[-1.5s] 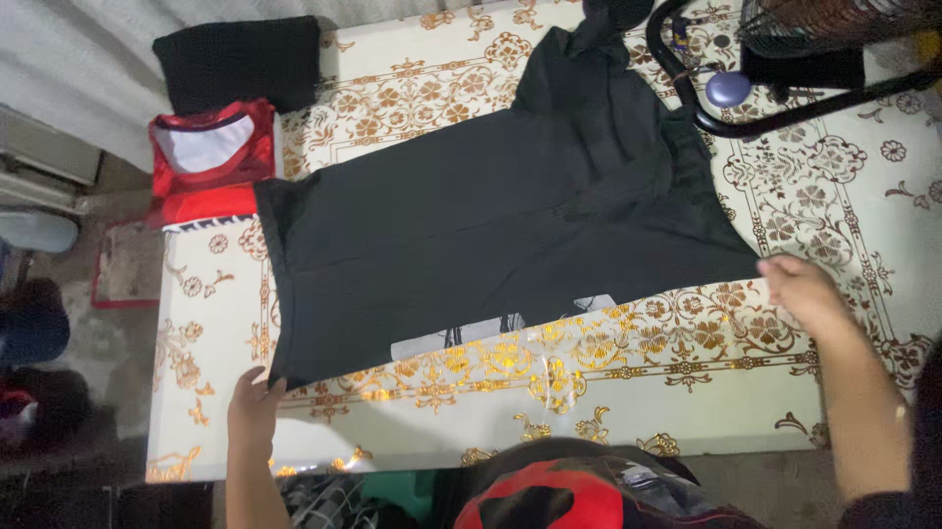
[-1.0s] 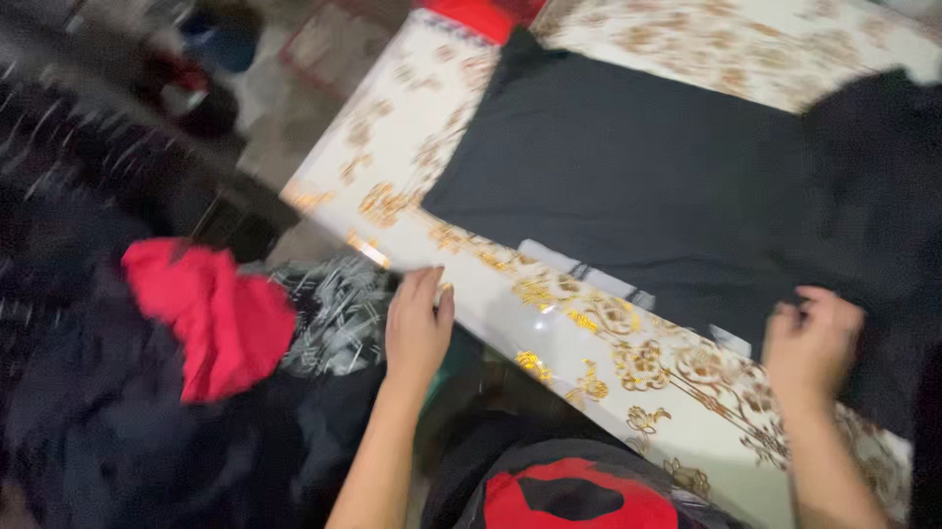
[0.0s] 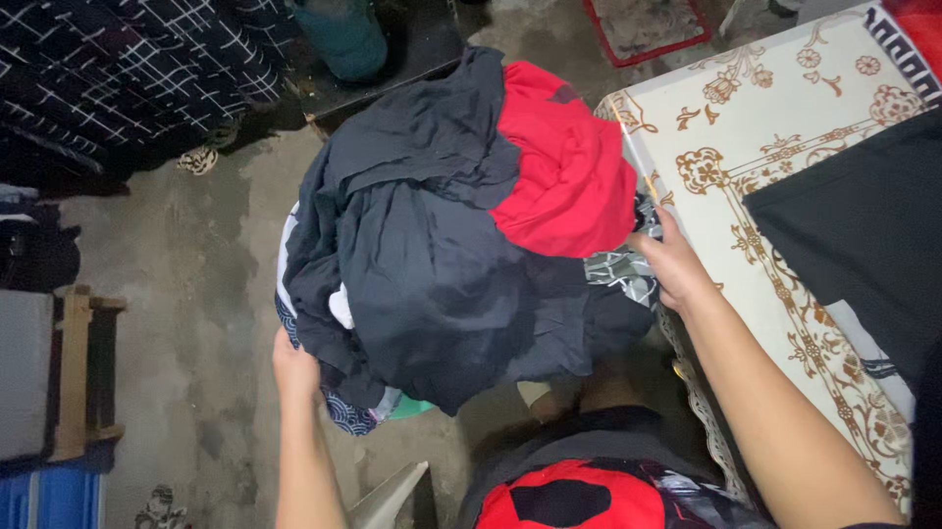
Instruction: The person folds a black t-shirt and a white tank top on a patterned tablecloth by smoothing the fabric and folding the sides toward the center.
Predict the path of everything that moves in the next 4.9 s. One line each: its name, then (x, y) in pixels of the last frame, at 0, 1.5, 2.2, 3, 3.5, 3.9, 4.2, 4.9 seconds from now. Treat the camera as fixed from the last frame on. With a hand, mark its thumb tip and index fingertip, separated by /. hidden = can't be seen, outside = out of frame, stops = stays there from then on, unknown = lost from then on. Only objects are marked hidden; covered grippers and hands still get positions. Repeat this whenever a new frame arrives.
black printed t-shirt: (868, 250) (868, 250) (868, 250) outside outside outside outside outside
green laundry basket heaped with clothes: (456, 250) (417, 319) (825, 396) stops
left hand: (316, 326)/(306, 319) (309, 484)/(263, 504) (828, 328)/(835, 306) (761, 204)/(749, 190) (686, 205)/(673, 194) (699, 216)/(689, 202) (843, 338)/(857, 311) (782, 230)/(787, 203)
right hand: (626, 239)/(643, 205) (541, 220)/(550, 184) outside outside outside outside outside outside

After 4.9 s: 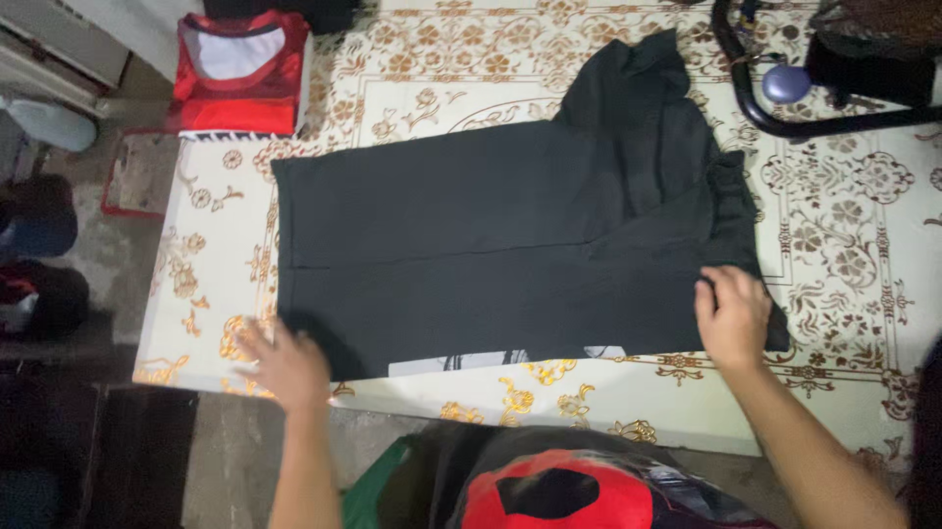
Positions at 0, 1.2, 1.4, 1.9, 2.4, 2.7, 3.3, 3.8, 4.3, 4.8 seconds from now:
black printed t-shirt: (523, 242) (560, 245) (557, 238) (540, 239) (534, 241) (534, 243) (546, 240) (551, 234) (534, 240) (521, 236)
left hand: (305, 328)/(284, 313) (634, 329)/(623, 287) (636, 314)/(614, 270) (600, 268)/(586, 250) (601, 271)/(599, 256) (591, 264)/(586, 240) (634, 306)/(624, 281) (646, 307)/(629, 264) (415, 291)/(399, 267) (367, 224)/(351, 206)
right hand: (697, 284)/(704, 265) (757, 353)/(747, 340) (770, 309)/(767, 298) (747, 244)/(754, 246) (724, 247)/(731, 230) (740, 243)/(742, 212) (745, 293)/(764, 264) (705, 280)/(720, 254) (674, 261)/(701, 229) (695, 169)/(704, 154)

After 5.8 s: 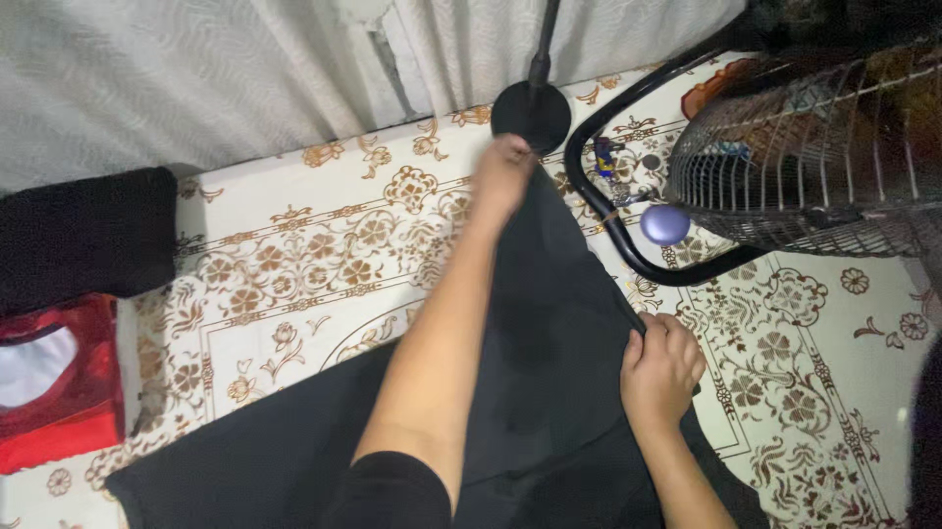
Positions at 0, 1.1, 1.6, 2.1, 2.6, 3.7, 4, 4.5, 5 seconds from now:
black printed t-shirt: (508, 433) (471, 417) (462, 418) (464, 426) (443, 448) outside outside outside outside
left hand: (531, 154)/(526, 149) (503, 195)/(495, 200) (445, 227)/(432, 207) (419, 230)/(417, 209) (241, 439)/(219, 424) outside outside outside outside
right hand: (634, 334)/(646, 314) (638, 327)/(648, 308) (584, 266)/(590, 245) (523, 172)/(530, 168) (527, 182)/(530, 179) outside (792, 523)/(793, 520) outside/(820, 525) (787, 524)/(783, 513)

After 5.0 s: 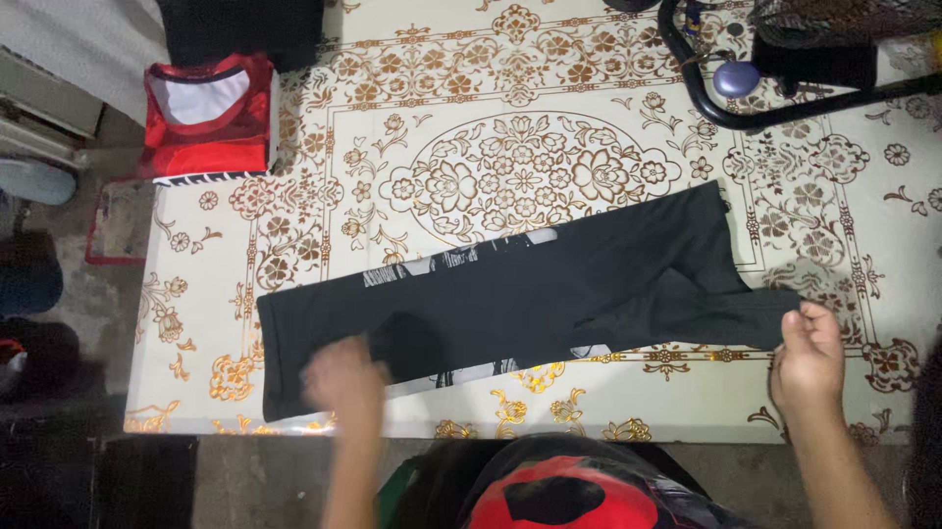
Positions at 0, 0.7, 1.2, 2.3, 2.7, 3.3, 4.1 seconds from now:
left hand: (372, 369)/(355, 342) (628, 305)/(646, 294) (593, 281)/(588, 261) (590, 321)/(583, 297) (633, 288)/(614, 249) (316, 314)/(293, 301) (271, 296)/(269, 289)
right hand: (791, 312)/(789, 304) (786, 279)/(780, 267) (703, 210)/(710, 210) (749, 284)/(750, 273) (639, 258)/(639, 232) (638, 266)/(644, 234) (594, 267)/(606, 242)

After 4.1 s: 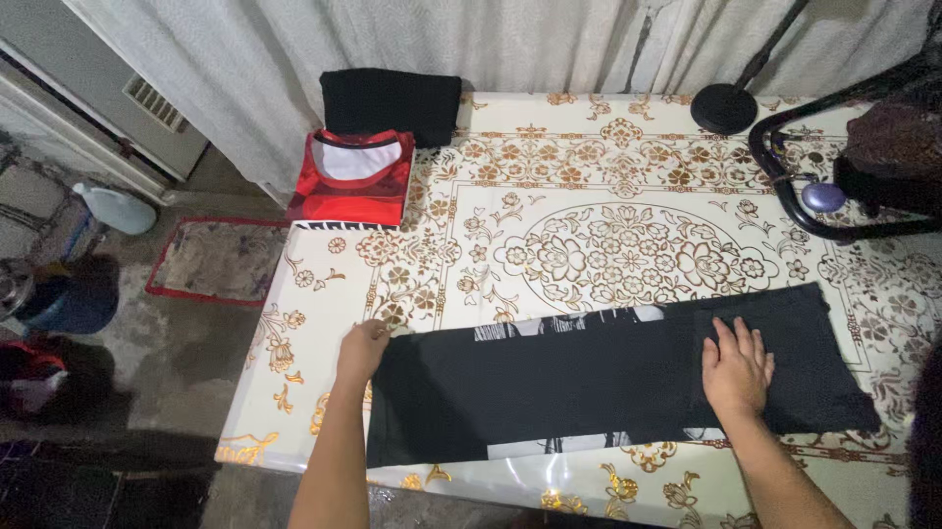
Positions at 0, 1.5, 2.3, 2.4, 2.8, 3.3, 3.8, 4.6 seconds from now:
black printed t-shirt: (611, 379) (575, 387) (648, 395) (655, 390) (687, 379) stops
left hand: (384, 331)/(381, 324) (317, 389)/(328, 368) (701, 448)/(688, 425) (703, 449)/(693, 422) (626, 404)/(614, 379) (618, 424)/(591, 384) (639, 479)/(623, 434) (565, 333)/(558, 321)
right hand: (707, 343)/(718, 321) (674, 359)/(686, 333) (664, 391)/(649, 380) (681, 393)/(663, 371) (767, 358)/(746, 340) (771, 365)/(754, 344) (787, 410)/(796, 376) (772, 302)/(776, 305)

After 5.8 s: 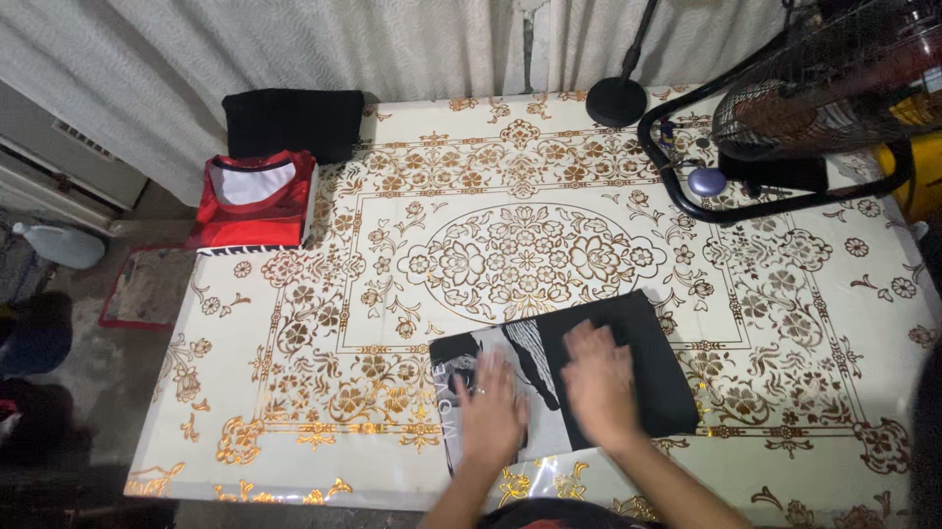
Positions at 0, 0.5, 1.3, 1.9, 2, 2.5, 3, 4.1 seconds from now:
black printed t-shirt: (559, 379) (550, 380) (537, 388) (529, 390) (532, 391) stops
left hand: (516, 396)/(500, 363) (486, 429)/(463, 399) (432, 416)/(434, 399) (576, 401)/(556, 363) (585, 408)/(571, 376) (538, 394)/(518, 358) (545, 403)/(520, 357) (525, 477)/(524, 460)
right hand: (570, 372)/(574, 337) (631, 403)/(633, 369) (656, 413)/(659, 385) (586, 380)/(569, 385) (579, 373)/(566, 382) (572, 371)/(568, 361) (571, 360)/(571, 328) (538, 460)/(528, 417)

